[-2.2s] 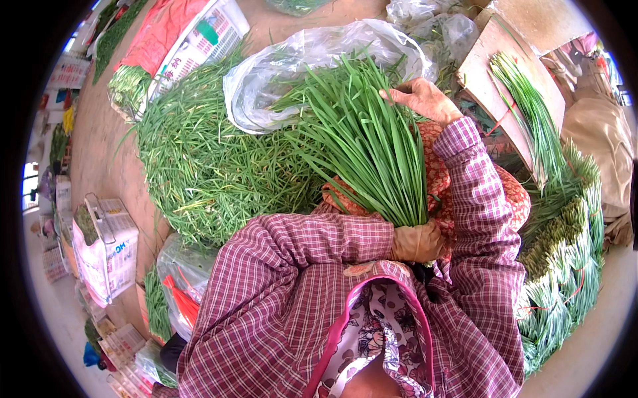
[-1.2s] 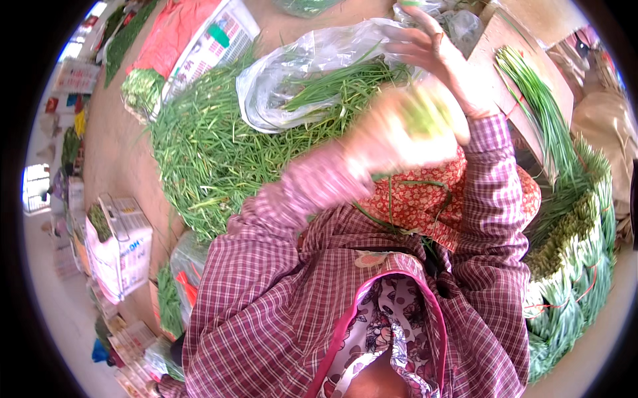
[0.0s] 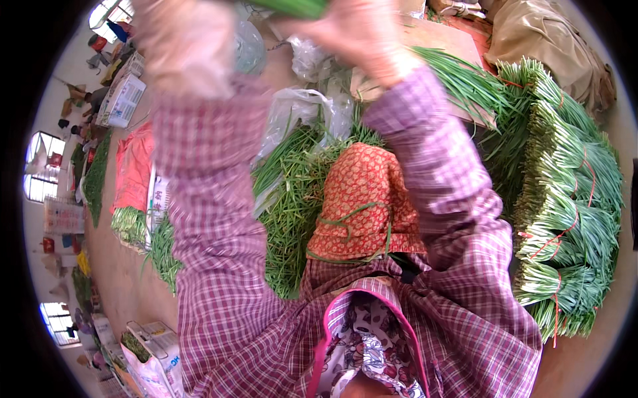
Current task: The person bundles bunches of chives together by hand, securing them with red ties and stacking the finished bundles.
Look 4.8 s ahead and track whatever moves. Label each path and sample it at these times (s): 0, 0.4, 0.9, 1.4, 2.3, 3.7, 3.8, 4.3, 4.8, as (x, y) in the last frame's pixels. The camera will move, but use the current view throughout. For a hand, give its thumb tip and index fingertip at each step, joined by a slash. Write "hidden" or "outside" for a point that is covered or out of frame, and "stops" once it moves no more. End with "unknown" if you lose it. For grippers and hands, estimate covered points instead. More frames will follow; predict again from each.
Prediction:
bunch of trimmed green chives: (294, 7) (436, 27) (444, 78) (443, 79) (442, 77) (427, 63) stops
right hand: (295, 6)/outside (450, 48)/(441, 7) (418, 82)/(414, 45) (413, 83)/(415, 48) (412, 83)/(414, 50) (313, 129)/(304, 118) (301, 152)/(292, 143) (318, 188)/(311, 182) (274, 184)/(257, 166)

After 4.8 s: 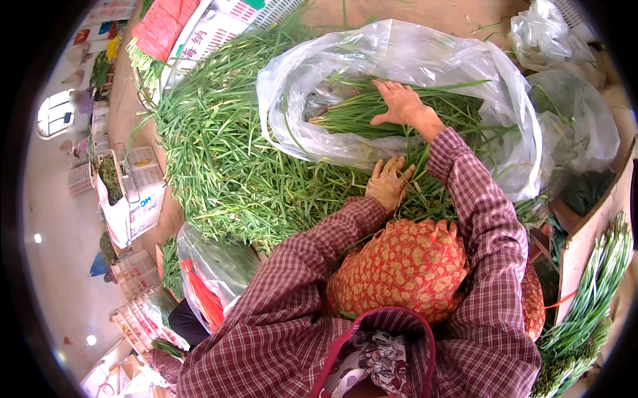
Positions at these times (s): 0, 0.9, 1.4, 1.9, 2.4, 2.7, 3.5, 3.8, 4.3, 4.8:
bunch of chives with pale stem ends: (391, 111) (383, 116) (409, 85) (402, 95) (420, 73) (446, 82) (461, 93) (476, 95) (512, 106) (603, 202)
left hand: (401, 187)/(411, 166) (405, 193)/(415, 170) (407, 183)/(411, 155) (361, 92)/(369, 85) (403, 86)/(390, 59) (410, 84)/(402, 62) (438, 83)/(410, 33) (457, 86)/(452, 60) (420, 57)/(424, 60) (356, 61)/(352, 48)
right hand: (373, 122)/(373, 78) (380, 140)/(375, 104) (412, 100)/(417, 78) (414, 125)/(417, 91) (400, 101)/(426, 36) (431, 72)/(444, 46) (445, 78)/(449, 55) (448, 71)/(458, 50) (512, 68)/(516, 61) unknown

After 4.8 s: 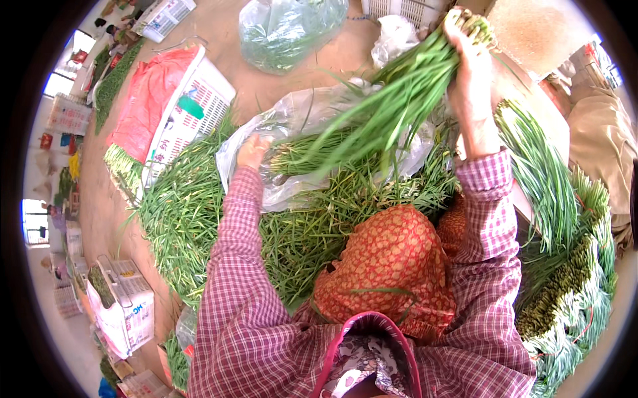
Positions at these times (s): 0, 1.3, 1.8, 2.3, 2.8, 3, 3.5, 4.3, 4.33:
bunch of chives with pale stem ends: (409, 90) (260, 234) (247, 239) (248, 239) (257, 233) (262, 234) (256, 218) stops
left hand: (284, 134)/(280, 127) (272, 290)/(288, 242) (250, 284)/(263, 266) (256, 283)/(266, 267) (260, 276)/(269, 250) (257, 276)/(263, 253) (265, 263)/(264, 236) (266, 268)/(270, 239) (268, 269)/(272, 239)
right hand: (461, 41)/(448, 37) (294, 240)/(285, 202) (431, 138)/(419, 154) (279, 268)/(281, 207) (394, 190)/(385, 193) (429, 161)/(419, 164) (294, 231)/(309, 202) (316, 201)/(332, 181) (308, 202)/(325, 185)

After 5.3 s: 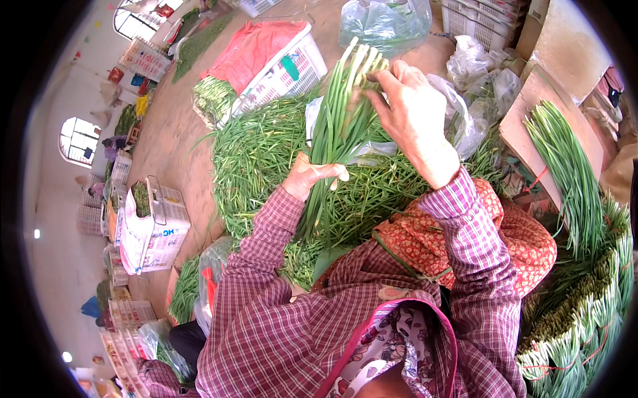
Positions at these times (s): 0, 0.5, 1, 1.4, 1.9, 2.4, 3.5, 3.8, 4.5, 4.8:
bunch of chives with pale stem ends: (334, 127) (342, 131) (331, 122) (342, 125) (329, 130) (327, 135) (329, 147) (332, 147) (337, 151) (337, 157)
left hand: (339, 169)/(341, 154) (338, 173)/(341, 155) (326, 156)/(321, 134) (329, 153)/(322, 122) (301, 152)/(305, 121) (290, 158)/(306, 121) (282, 151)/(322, 125) (284, 151)/(325, 125) (292, 145)/(330, 129) (291, 148)/(332, 133)
right hand: (373, 95)/(381, 86) (386, 82)/(395, 74) (397, 103)/(410, 95) (380, 105)/(390, 105) (472, 100)/(478, 100) (413, 109)/(416, 102) (406, 104)/(424, 100) (439, 109)/(451, 104) (454, 114)/(459, 113) (398, 104)/(404, 77)

